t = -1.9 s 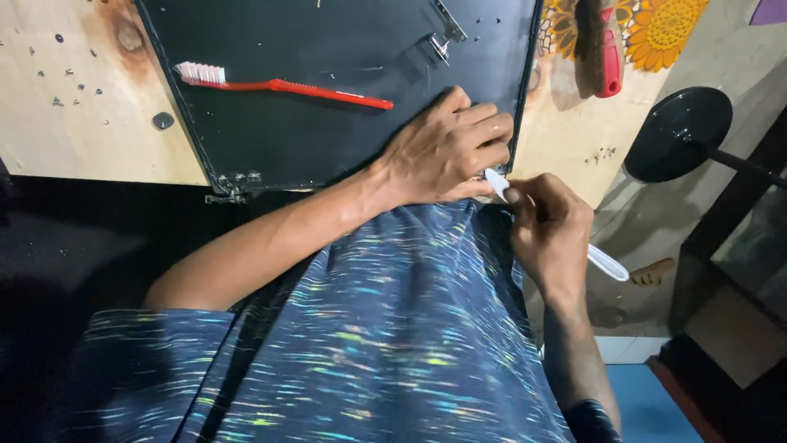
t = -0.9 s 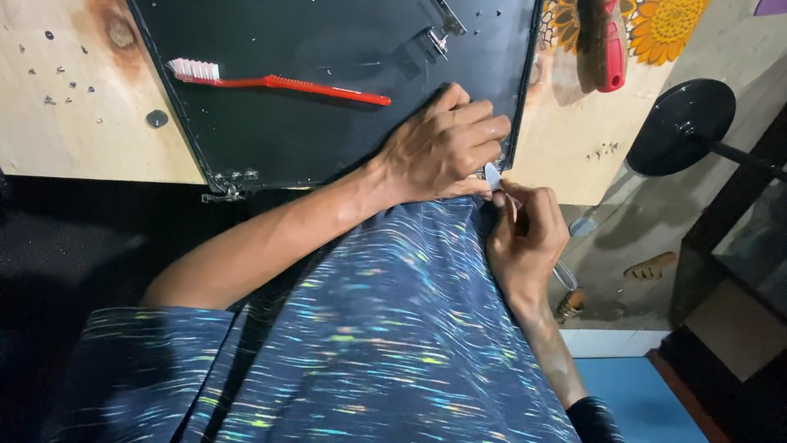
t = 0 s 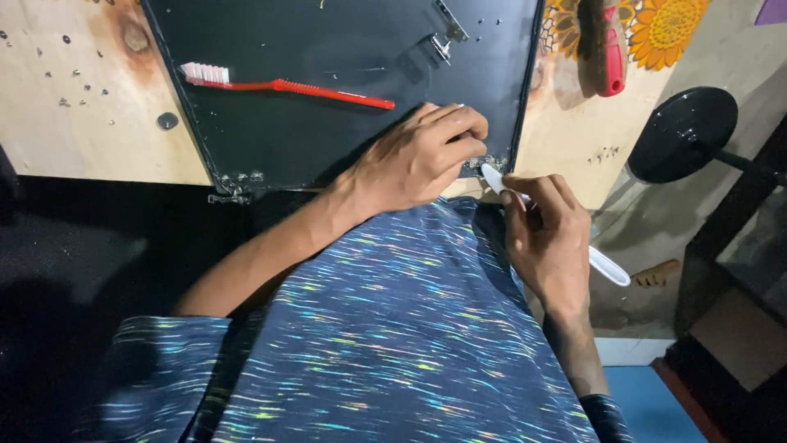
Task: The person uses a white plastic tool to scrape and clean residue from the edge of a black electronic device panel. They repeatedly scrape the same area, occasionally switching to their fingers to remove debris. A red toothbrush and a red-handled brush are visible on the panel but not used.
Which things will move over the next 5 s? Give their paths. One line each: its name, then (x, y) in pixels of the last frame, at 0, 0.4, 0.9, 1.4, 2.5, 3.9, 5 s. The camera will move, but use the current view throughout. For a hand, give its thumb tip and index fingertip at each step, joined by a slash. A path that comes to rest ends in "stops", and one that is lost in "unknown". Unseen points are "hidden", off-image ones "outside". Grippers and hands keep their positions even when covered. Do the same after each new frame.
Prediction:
silvery-white scraping knife: (555, 226) (540, 225) (530, 225) (532, 224) (529, 224) (520, 221) (554, 227)
left hand: (451, 153)/(473, 156) (476, 190)/(474, 160) (480, 191)/(476, 155) (478, 187)/(483, 152) (477, 183)/(474, 159) (476, 187)/(464, 164) (479, 180)/(477, 155)
right hand: (505, 196)/(503, 187) (487, 202)/(489, 190) (488, 194)/(494, 193) (489, 194)/(489, 192) (493, 190)/(490, 192) (481, 188)/(486, 194) (511, 196)/(504, 181)

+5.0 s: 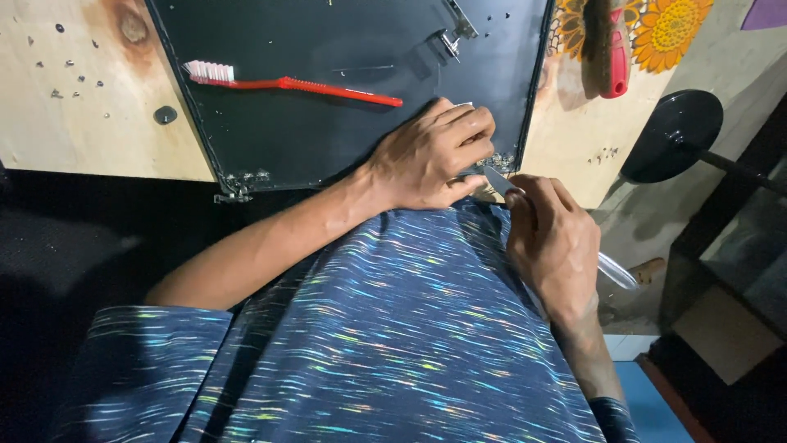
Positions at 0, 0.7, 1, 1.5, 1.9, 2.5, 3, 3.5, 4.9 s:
silvery-white scraping knife: (558, 228) (566, 238) (565, 230) (583, 220) (548, 228) (545, 229) (547, 232) (542, 231) (532, 250)
left hand: (484, 180)/(483, 155) (465, 159)/(483, 153) (468, 158)/(471, 161) (472, 156)/(462, 161) (466, 152)/(470, 163) (464, 157)/(481, 157) (464, 168)/(487, 153) (475, 174)/(474, 170) (478, 164)/(467, 161)
right hand: (516, 196)/(509, 182) (499, 197)/(496, 186) (505, 192)/(502, 179) (511, 176)/(503, 179) (496, 176)/(498, 187) (497, 180)/(491, 182) (505, 194)/(502, 194) (492, 193)/(495, 194) (496, 197)/(485, 174)

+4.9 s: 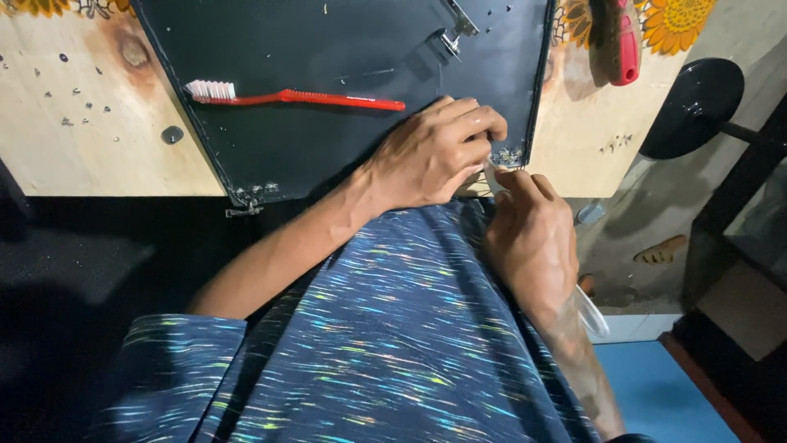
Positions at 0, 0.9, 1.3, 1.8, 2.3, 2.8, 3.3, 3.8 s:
silvery-white scraping knife: (544, 249) (528, 235) (552, 228) (549, 232) (605, 228) (600, 213) (607, 210) (617, 206)
left hand: (484, 163)/(473, 161) (482, 160)/(472, 159) (484, 157)/(480, 156) (494, 144)/(489, 149) (479, 121)/(486, 138) (477, 120)/(484, 134) (471, 118)/(480, 136) (476, 116)/(484, 131)
right hand: (505, 196)/(493, 173) (501, 183)/(495, 172) (527, 177)/(522, 172) (523, 183)/(514, 174) (535, 186)/(524, 172) (509, 168)/(507, 163) (506, 169)/(508, 161) (513, 165)/(516, 166)

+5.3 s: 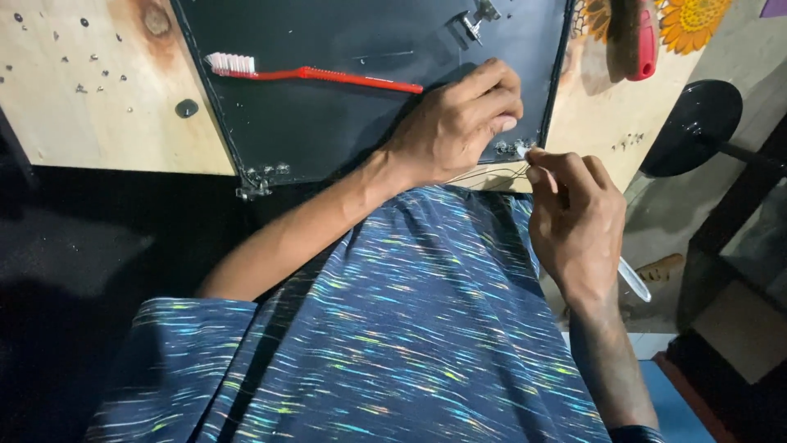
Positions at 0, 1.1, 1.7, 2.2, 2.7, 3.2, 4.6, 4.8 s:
silvery-white scraping knife: (582, 224) (637, 204) (562, 192) (546, 196) (536, 191) (540, 199) (591, 202) (564, 192)
black laptop lid panel: (378, 55) (378, 55) (378, 55) (378, 55) (387, 56) (403, 37) stops
left hand: (505, 112)/(505, 126) (422, 130)/(423, 129) (44, 167)/(52, 169) (229, 200)/(227, 188) (265, 182)/(248, 168) (278, 198)/(267, 203) (225, 183)/(224, 180) (211, 187)/(211, 183)
right hand: (534, 170)/(528, 158) (574, 152)/(570, 137) (512, 177)/(526, 152) (503, 168)/(522, 176) (530, 183)/(530, 167) (525, 181)/(524, 176) (614, 203)/(604, 177) (572, 192)/(578, 155)

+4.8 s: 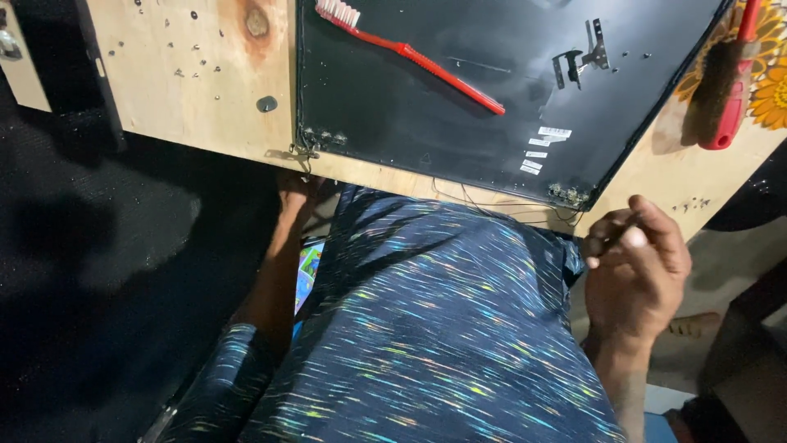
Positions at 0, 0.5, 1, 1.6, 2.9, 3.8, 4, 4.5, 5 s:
silvery-white scraping knife: (615, 236) (650, 225) (642, 270) (615, 292) (629, 291) (634, 266) (631, 265) (622, 273) (603, 278)
left hand: (253, 171)/(252, 167) (245, 177)/(245, 170) (199, 158)/(201, 163) (542, 211)/(558, 183) (549, 190)/(557, 185) (554, 195)/(565, 186) (553, 198)/(569, 184) (559, 205)/(561, 182) (564, 201)/(559, 185)
right hand: (623, 237)/(636, 203) (656, 207)/(669, 208) (614, 224)/(619, 215) (582, 235)/(580, 219) (580, 228)/(582, 209) (594, 218)/(577, 213) (592, 213)/(578, 220) (592, 219)/(575, 226) (581, 218)/(572, 226)

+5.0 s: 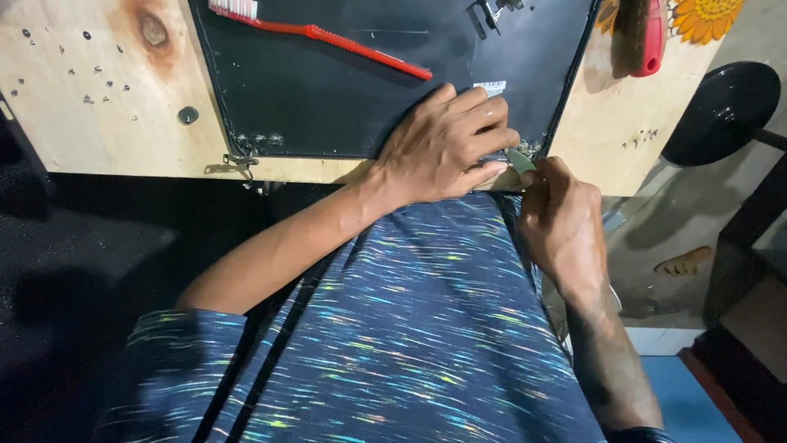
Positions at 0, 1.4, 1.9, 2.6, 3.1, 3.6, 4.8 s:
silvery-white scraping knife: (563, 231) (550, 231) (628, 202) (579, 212) (546, 257) (540, 241) (528, 224)
left hand: (508, 163)/(499, 147) (501, 176)/(486, 176) (347, 205)/(331, 216) (324, 208)/(317, 213) (505, 179)/(511, 157) (519, 161)/(513, 147) (523, 153)/(513, 141)
right hand: (532, 176)/(526, 185) (520, 197)/(512, 196) (574, 176)/(566, 152) (563, 184)/(548, 167) (533, 205)/(525, 213) (534, 195)/(518, 199) (518, 189)/(508, 191)

